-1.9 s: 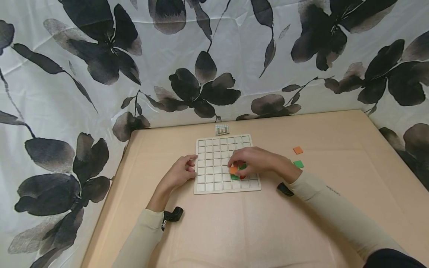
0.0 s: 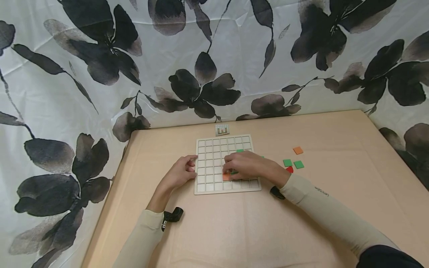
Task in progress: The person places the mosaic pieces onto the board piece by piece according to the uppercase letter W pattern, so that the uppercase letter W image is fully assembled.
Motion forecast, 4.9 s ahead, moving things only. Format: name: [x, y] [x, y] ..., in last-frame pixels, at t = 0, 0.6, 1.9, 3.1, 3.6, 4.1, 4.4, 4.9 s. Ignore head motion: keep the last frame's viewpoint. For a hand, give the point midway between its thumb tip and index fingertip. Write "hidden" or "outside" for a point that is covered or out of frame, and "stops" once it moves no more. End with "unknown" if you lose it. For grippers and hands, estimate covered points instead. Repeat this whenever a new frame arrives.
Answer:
green square tile: [288, 162] [288, 162] hidden [288, 163] [286, 164] [283, 162] [281, 162] [278, 161]
right hand: [226, 179] [229, 177] [251, 170] [287, 163] [287, 165] [284, 163] [281, 163] [280, 163]

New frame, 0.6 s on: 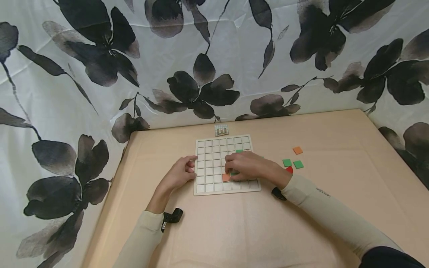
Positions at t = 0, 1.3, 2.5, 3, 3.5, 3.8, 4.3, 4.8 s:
green square tile: [287, 162] hidden [287, 164] [285, 164] [282, 163] [280, 162] [277, 162] [276, 162]
right hand: [228, 178] [250, 170] [286, 163] [286, 166] [284, 164] [280, 163] stops

